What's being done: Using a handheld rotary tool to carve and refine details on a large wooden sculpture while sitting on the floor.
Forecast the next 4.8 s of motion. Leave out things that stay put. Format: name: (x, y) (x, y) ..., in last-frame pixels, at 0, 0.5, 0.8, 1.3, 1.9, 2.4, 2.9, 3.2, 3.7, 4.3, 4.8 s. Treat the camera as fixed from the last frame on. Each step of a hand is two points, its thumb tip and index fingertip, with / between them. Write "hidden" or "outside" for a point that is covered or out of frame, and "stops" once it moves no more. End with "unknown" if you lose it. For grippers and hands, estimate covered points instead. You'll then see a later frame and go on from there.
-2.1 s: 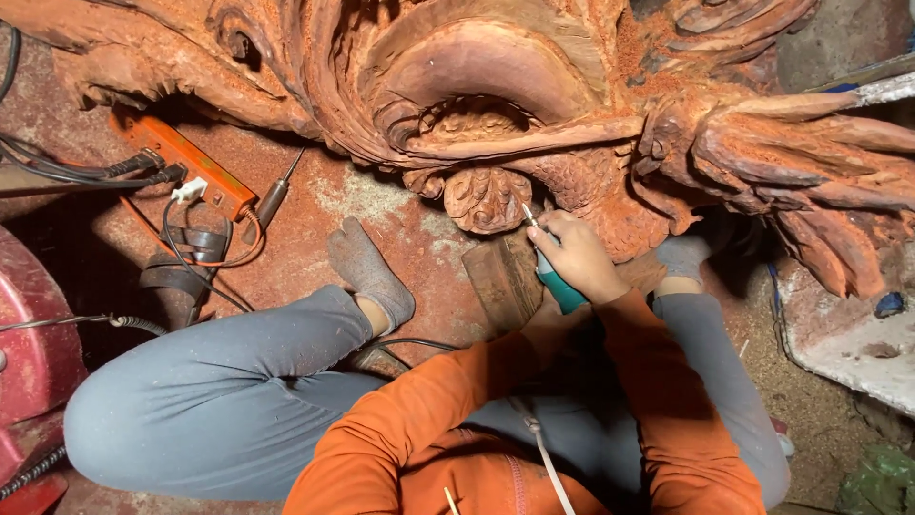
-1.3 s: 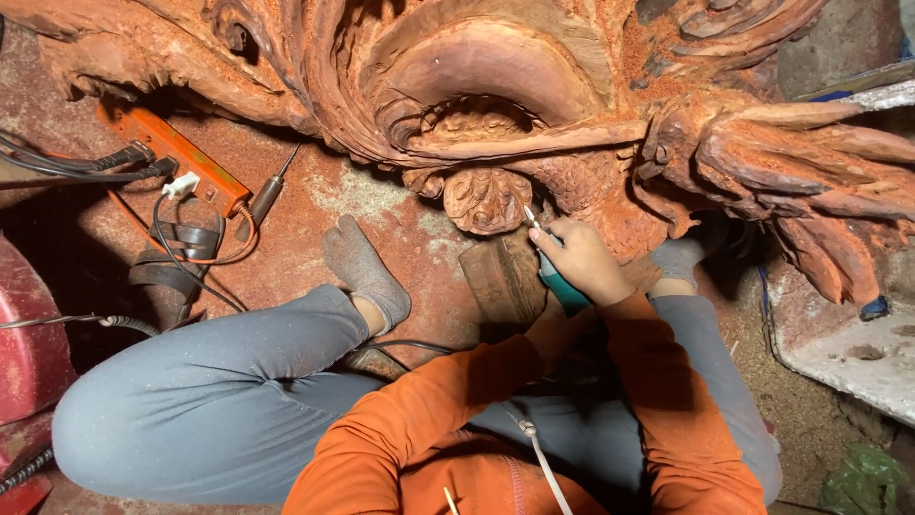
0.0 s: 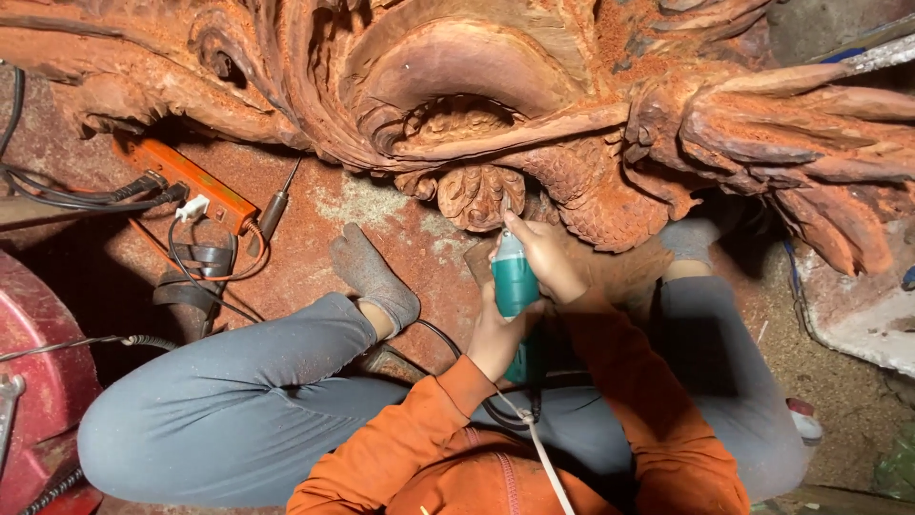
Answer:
teal rotary tool: (515, 290) (515, 290) (515, 291) (516, 295) (515, 300) (537, 303) (524, 292) (530, 290) (539, 285) (536, 286) (529, 280)
left hand: (551, 296)/(516, 283) (545, 289)/(515, 281) (545, 290)/(515, 284) (545, 296)/(516, 290) (546, 306)/(517, 294) (562, 313)/(543, 302) (556, 305)/(523, 278) (561, 300)/(527, 281) (568, 292)/(535, 279) (567, 301)/(534, 287) (564, 294)/(534, 291)
right hand: (500, 216)/(492, 242) (499, 204)/(496, 239) (502, 207)/(498, 239) (507, 212)/(503, 242) (507, 217)/(501, 247) (512, 233)/(515, 257) (514, 221)/(514, 238) (518, 216)/(517, 228) (520, 210)/(517, 228) (517, 220)/(507, 237) (501, 221)/(504, 247)

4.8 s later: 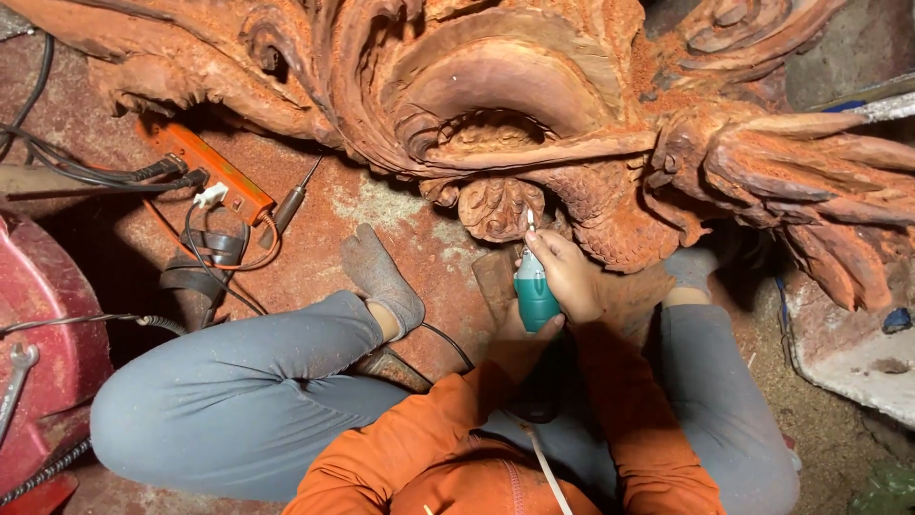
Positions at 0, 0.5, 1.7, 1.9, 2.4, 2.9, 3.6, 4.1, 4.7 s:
teal rotary tool: (536, 296) (521, 291) (476, 288) (471, 286) (464, 283) (458, 289) (447, 296) (436, 270) (461, 304)
left hand: (568, 314)/(537, 308) (553, 309)/(523, 310) (497, 324)/(453, 251) (492, 325)/(451, 252) (479, 329)/(452, 249) (469, 333)/(443, 258) (457, 341)/(437, 263) (430, 321)/(429, 243) (478, 336)/(443, 277)
right hand: (517, 236)/(516, 261) (505, 232)/(501, 254) (487, 224)/(477, 247) (486, 222)/(475, 244) (485, 221)/(475, 246) (476, 223)/(467, 250) (467, 229)/(462, 256) (470, 212)/(454, 224) (460, 241)/(459, 253)

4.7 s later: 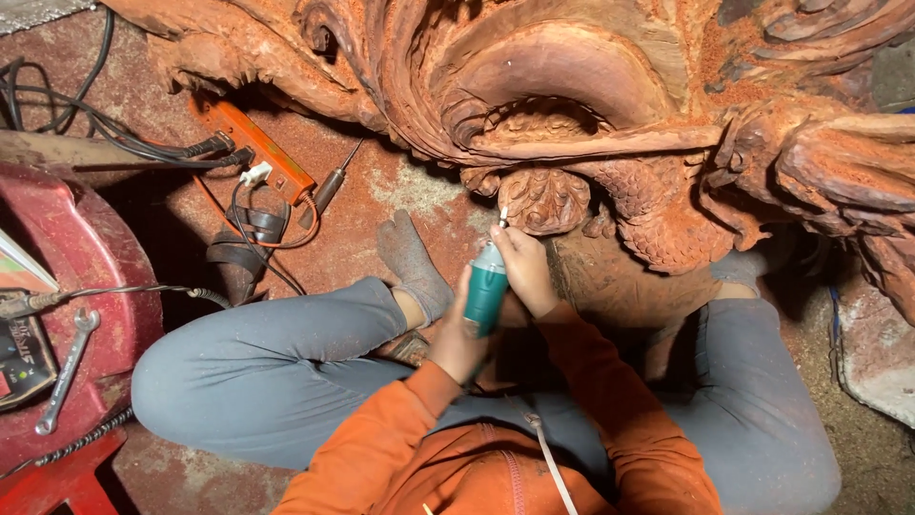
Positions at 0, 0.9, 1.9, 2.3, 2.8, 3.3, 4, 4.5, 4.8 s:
teal rotary tool: (485, 293) (507, 292) (515, 290) (506, 289) (499, 280) stops
left hand: (501, 327)/(468, 265) (543, 289)/(523, 295) (538, 321)/(497, 266) (545, 301)/(518, 315) (530, 304)/(485, 261) (534, 303)/(492, 277) (515, 304)/(475, 247) (529, 295)/(492, 258) (528, 307)/(482, 261)
right hand: (488, 229)/(485, 241) (498, 233)/(508, 249) (505, 226)/(520, 258) (494, 228)/(513, 259) (497, 221)/(512, 254) (494, 224)/(509, 254) (499, 216)/(509, 249) (496, 213)/(501, 244) (494, 215)/(499, 240)

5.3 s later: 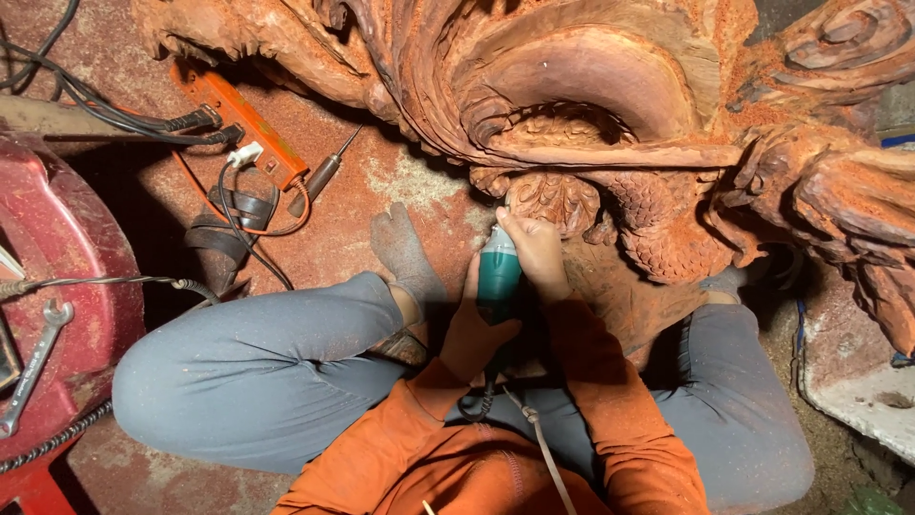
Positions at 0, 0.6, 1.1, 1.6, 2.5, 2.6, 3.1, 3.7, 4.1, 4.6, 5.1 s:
teal rotary tool: (497, 276) (497, 275) (496, 274) (495, 267) (495, 281) (492, 282) (494, 275) (472, 263) (472, 259) (474, 272) (448, 257)
left hand: (530, 311)/(480, 243) (530, 316)/(482, 266) (537, 299)/(483, 249) (534, 297)/(485, 226) (546, 312)/(493, 258) (538, 306)/(485, 254) (517, 323)/(485, 240) (472, 317)/(461, 233) (470, 309)/(459, 228) (487, 320)/(465, 232) (417, 313)/(457, 220)
right hand: (498, 212)/(501, 238) (499, 210)/(500, 237) (494, 208)/(496, 237) (503, 199)/(500, 227) (493, 213)/(493, 236) (495, 214)/(497, 241) (507, 216)/(505, 246) (499, 203)/(485, 213) (502, 200)/(490, 218) (497, 212)/(486, 228) (491, 210)/(478, 213)

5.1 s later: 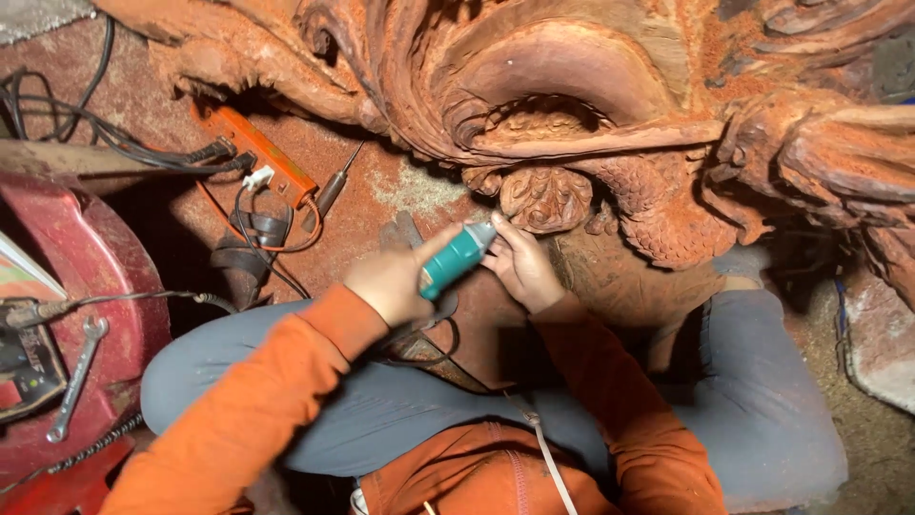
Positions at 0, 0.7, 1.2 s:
teal rotary tool: (453, 259) (442, 209) (445, 207)
left hand: (426, 314)/(456, 223) (387, 235)/(458, 177) (390, 232)/(462, 174)
right hand: (491, 212)/(481, 217) (491, 186)/(481, 194) (498, 186)/(484, 188)

